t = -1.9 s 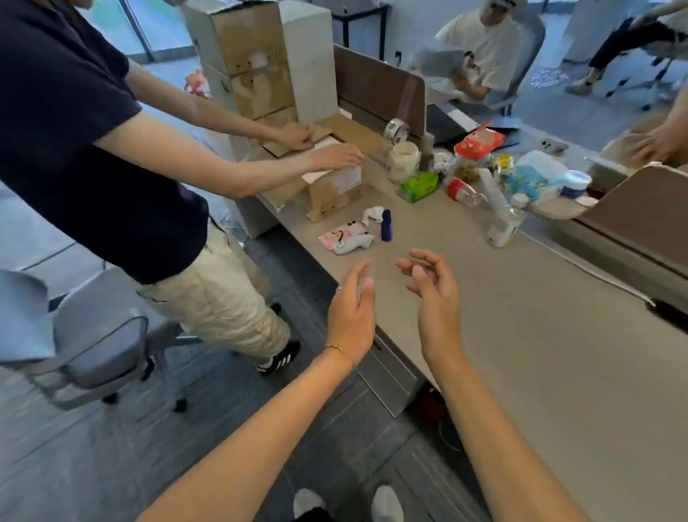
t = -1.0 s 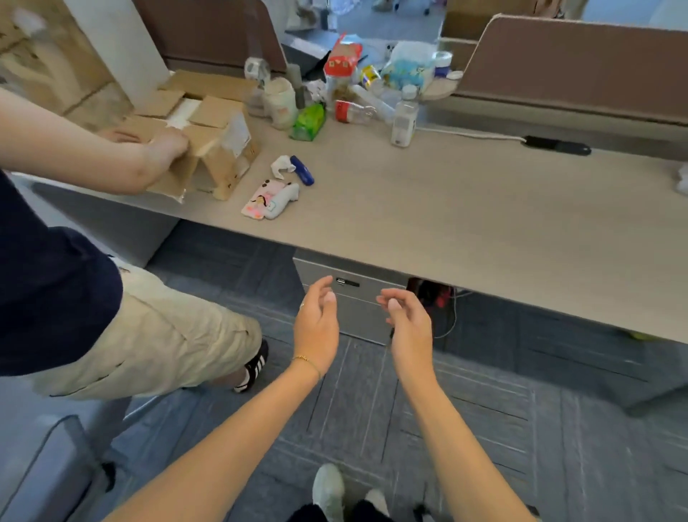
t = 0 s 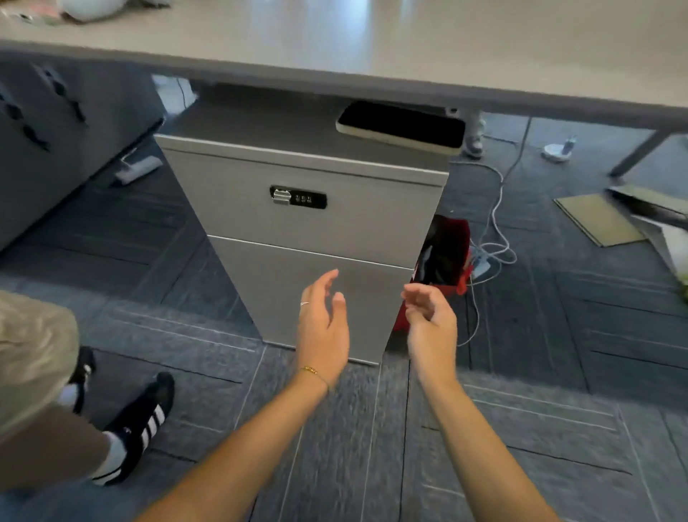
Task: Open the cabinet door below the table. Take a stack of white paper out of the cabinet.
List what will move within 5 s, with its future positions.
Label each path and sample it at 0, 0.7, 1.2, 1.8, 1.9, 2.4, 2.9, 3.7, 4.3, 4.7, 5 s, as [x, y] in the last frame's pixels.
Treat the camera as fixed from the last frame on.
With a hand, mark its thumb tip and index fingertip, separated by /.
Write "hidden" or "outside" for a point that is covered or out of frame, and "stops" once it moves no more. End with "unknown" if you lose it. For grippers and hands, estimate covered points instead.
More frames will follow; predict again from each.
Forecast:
grey hinged cabinet door: [312, 303] [312, 320] [276, 353] [204, 364] [202, 361] [194, 355] [186, 331] stops
stack of white paper: hidden hidden [323, 320] [323, 320] [323, 320] [323, 320] [323, 320] [328, 303] [330, 314] [329, 322] [325, 330]
left hand: [336, 295]/[340, 271] [383, 326]/[350, 284] [369, 401]/[306, 365] [121, 462]/[140, 482] [101, 460]/[128, 473] [77, 443]/[92, 443] [216, 461]/[213, 441] [302, 340]/[297, 329] [290, 333]/[287, 336] [292, 335]/[292, 338] [297, 346]/[296, 343]
right hand: [412, 319]/[402, 292] [394, 308]/[402, 285] [319, 387]/[345, 399] [89, 459]/[150, 472] [70, 455]/[127, 469] [44, 436]/[73, 447] [218, 394]/[229, 417] [341, 351]/[342, 332] [349, 365]/[346, 352] [348, 374]/[342, 347] [362, 360]/[360, 368]

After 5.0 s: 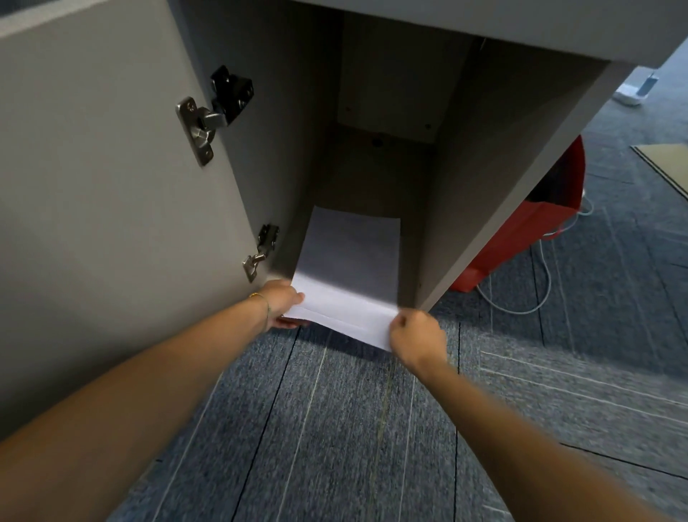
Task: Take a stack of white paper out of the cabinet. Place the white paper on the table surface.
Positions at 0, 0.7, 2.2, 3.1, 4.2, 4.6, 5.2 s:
stack of white paper: [347, 276] [334, 343] hidden hidden hidden hidden outside
left hand: [304, 295]/[302, 292] [285, 314]/[296, 315] unknown
right hand: [400, 321]/[395, 333] [384, 337]/[374, 316] unknown

